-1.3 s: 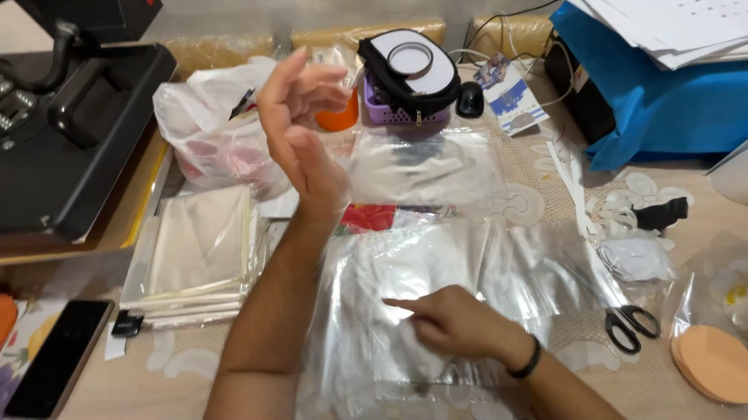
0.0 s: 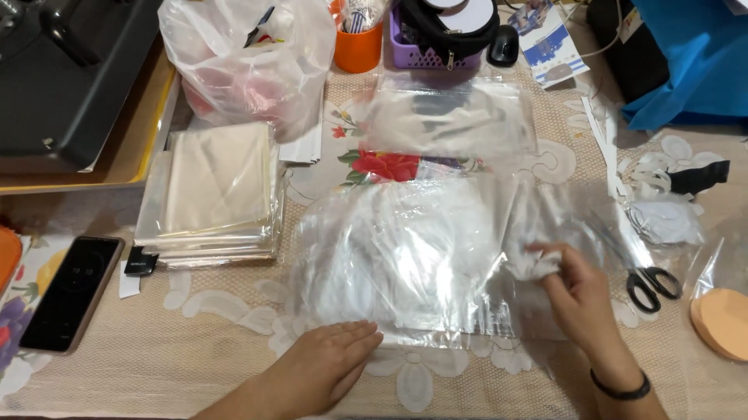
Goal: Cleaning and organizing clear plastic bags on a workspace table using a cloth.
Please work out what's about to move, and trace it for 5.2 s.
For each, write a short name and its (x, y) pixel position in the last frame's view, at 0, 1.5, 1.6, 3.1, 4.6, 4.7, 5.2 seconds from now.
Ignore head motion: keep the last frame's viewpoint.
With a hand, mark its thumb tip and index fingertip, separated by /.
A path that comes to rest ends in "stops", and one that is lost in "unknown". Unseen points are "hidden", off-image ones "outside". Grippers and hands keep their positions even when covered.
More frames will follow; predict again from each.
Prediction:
crumpled white cloth: (534, 264) (470, 339) (474, 311) (384, 284) (459, 228) (427, 239) (402, 288)
clear plastic bag: (438, 274) (408, 271) (408, 271) (423, 270) stops
left hand: (364, 364)/(383, 338) (361, 330)/(371, 322) (366, 341)/(385, 325) (376, 352)/(390, 344) (399, 262)/(401, 246) (449, 215)/(432, 211) (459, 258)/(448, 231)
right hand: (539, 272)/(528, 257) (445, 349)/(447, 320) (459, 330)/(472, 292) (376, 316)/(357, 286) (502, 276)/(452, 232) (452, 268)/(418, 243) (388, 298)/(387, 285)

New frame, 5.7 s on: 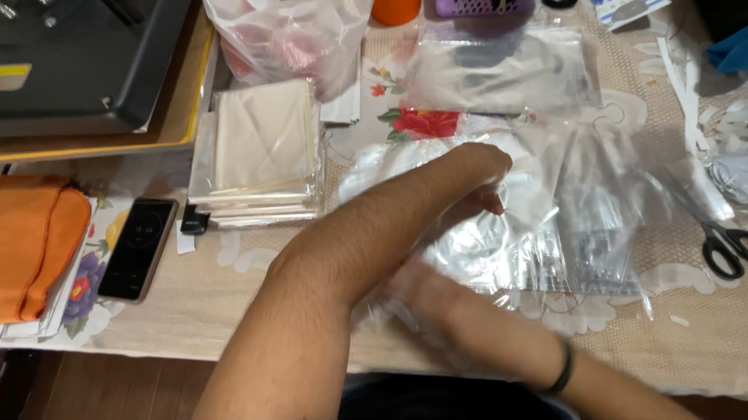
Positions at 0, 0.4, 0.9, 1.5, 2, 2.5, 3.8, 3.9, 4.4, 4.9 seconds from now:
crumpled white cloth: (418, 294) (395, 338) (441, 317) (546, 149) (562, 145) (539, 167) (565, 89) (563, 89) (534, 16) (494, 59)
clear plastic bag: (473, 233) (473, 233) (473, 233) (478, 220) (487, 212) (491, 177) (495, 62) (499, 63) (486, 59) (486, 59)
left hand: (487, 209)/(486, 185) (483, 200)/(485, 181) (497, 217)/(484, 187) (404, 348)/(444, 328) (405, 316)/(436, 293) (448, 166)/(455, 151) (453, 74)/(456, 41) (445, 70)/(448, 44) (442, 76)/(442, 50) (454, 86)/(445, 61)
right hand: (401, 300)/(367, 276) (406, 383)/(368, 358) (447, 363)/(410, 334) (581, 156)/(557, 137) (590, 165)/(571, 151) (574, 154)/(543, 162) (559, 68)/(562, 76) (560, 66)/(563, 74) (524, 59)/(518, 22) (479, 85)/(476, 60)

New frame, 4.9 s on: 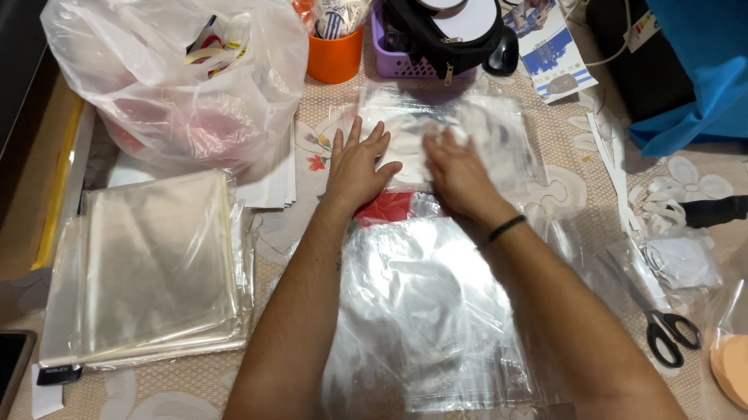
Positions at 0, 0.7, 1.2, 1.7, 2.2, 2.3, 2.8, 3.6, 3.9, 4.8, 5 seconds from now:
crumpled white cloth: (442, 138) (414, 115) (533, 107) (418, 128) (414, 98) (396, 105) (514, 118) (402, 343) (429, 329) (516, 283) outside
clear plastic bag: hidden hidden hidden hidden hidden hidden hidden (435, 341) (445, 350) (420, 318) (420, 318)
left hand: (402, 164)/(389, 133) (402, 169)/(389, 135) (417, 155)/(407, 133) (491, 239)/(477, 193) (474, 242)/(478, 191) (473, 236)/(479, 187) (462, 180)/(462, 139) (452, 281)/(459, 308) (481, 397)/(492, 369) outside outside
right hand: (428, 165)/(423, 136) (408, 157)/(405, 124) (527, 141)/(533, 104) (409, 171)/(416, 135) (400, 140)/(403, 112) (393, 140)/(394, 112) (508, 169)/(511, 123) (407, 336)/(392, 327) (469, 289)/(469, 244) (534, 329)/(502, 286) outside

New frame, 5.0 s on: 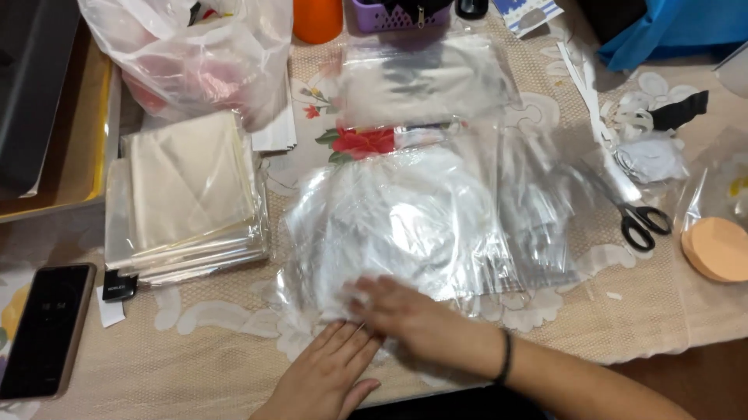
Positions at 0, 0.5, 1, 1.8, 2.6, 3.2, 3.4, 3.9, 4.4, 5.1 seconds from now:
crumpled white cloth: (354, 296) (435, 136) hidden hidden (365, 399) (391, 306) (433, 239) (544, 133) (549, 125) (516, 138)
clear plastic bag: (418, 243) (418, 243) (418, 243) (418, 243) (418, 243) (418, 243) (418, 243) (435, 225) (437, 217) (428, 222)
left hand: (378, 385)/(382, 337) (375, 384)/(380, 330) (463, 207)/(452, 195) (425, 243)/(434, 200) (403, 225)/(425, 193) (391, 365)/(385, 326) (390, 363)/(394, 313) (360, 360)/(387, 333) (366, 322)/(384, 291) (359, 359)/(396, 331)
right hand: (391, 331)/(339, 306) (465, 187)/(432, 141) (339, 265)/(320, 256) (380, 285)/(385, 289) (415, 401)/(367, 400) (425, 333)/(394, 299) (467, 279)/(422, 242) (542, 149)/(535, 122) (546, 156)/(540, 132) (530, 167)/(519, 144)

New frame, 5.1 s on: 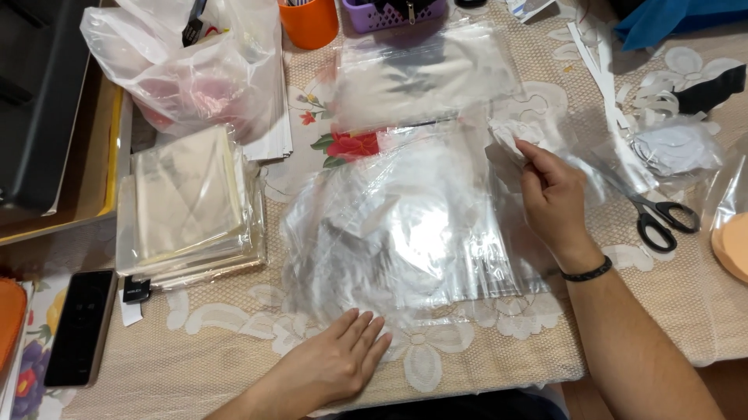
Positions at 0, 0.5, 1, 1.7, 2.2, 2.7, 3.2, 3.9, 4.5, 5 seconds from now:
crumpled white cloth: (512, 135) (505, 139) (505, 205) hidden hidden hidden hidden (514, 32) (526, 17) (347, 83)
clear plastic bag: (429, 224) (426, 226) (421, 229) (426, 229) (423, 232) (430, 238) (383, 261) (394, 65) (427, 83) (427, 78)
left hand: (355, 362)/(390, 336) (375, 341)/(381, 322) (400, 301)/(394, 295) (443, 253)/(440, 249) (437, 228)/(427, 210) (444, 265)/(455, 258) (358, 302)/(342, 270) (305, 120)/(282, 112) (358, 96)/(352, 69) (358, 111)/(360, 99)
right hand: (528, 165)/(516, 142) (527, 168)/(512, 144) (478, 218)/(491, 215) (476, 218)/(472, 197) (483, 204)/(464, 178) (447, 240)/(436, 234) (365, 256)/(369, 250) outside (483, 38)/(508, 9) (366, 112)/(347, 87)

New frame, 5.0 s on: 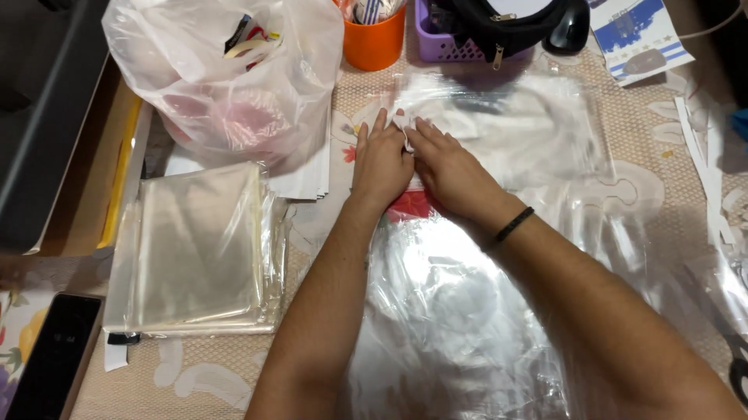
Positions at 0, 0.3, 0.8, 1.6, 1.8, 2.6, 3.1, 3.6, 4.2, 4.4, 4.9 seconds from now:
crumpled white cloth: (403, 126) (526, 109) (439, 104) (546, 129) (611, 106) (416, 172) (630, 267) (465, 300) (587, 293) (610, 293) (620, 230)
clear plastic bag: hidden hidden hidden hidden hidden hidden (482, 313) (464, 306) (471, 328) (466, 323) (463, 302)
left hand: (406, 151)/(410, 136) (419, 147)/(411, 123) (421, 146)/(415, 116) (420, 149)/(413, 121) (417, 139)/(410, 118) (414, 124)/(392, 101) (440, 86)/(440, 85) (476, 40)/(499, 48) (446, 389)/(450, 322) (421, 394)/(417, 322) (417, 399)/(415, 333)
right hand: (420, 162)/(403, 130) (501, 152)/(503, 135) (446, 154)/(422, 108) (533, 169)/(531, 134) (607, 143)/(613, 107) (436, 192)/(420, 165) (605, 246)/(613, 261) (467, 347)/(452, 304) (551, 308)/(561, 251) (567, 295)/(589, 257) (577, 236)/(577, 227)

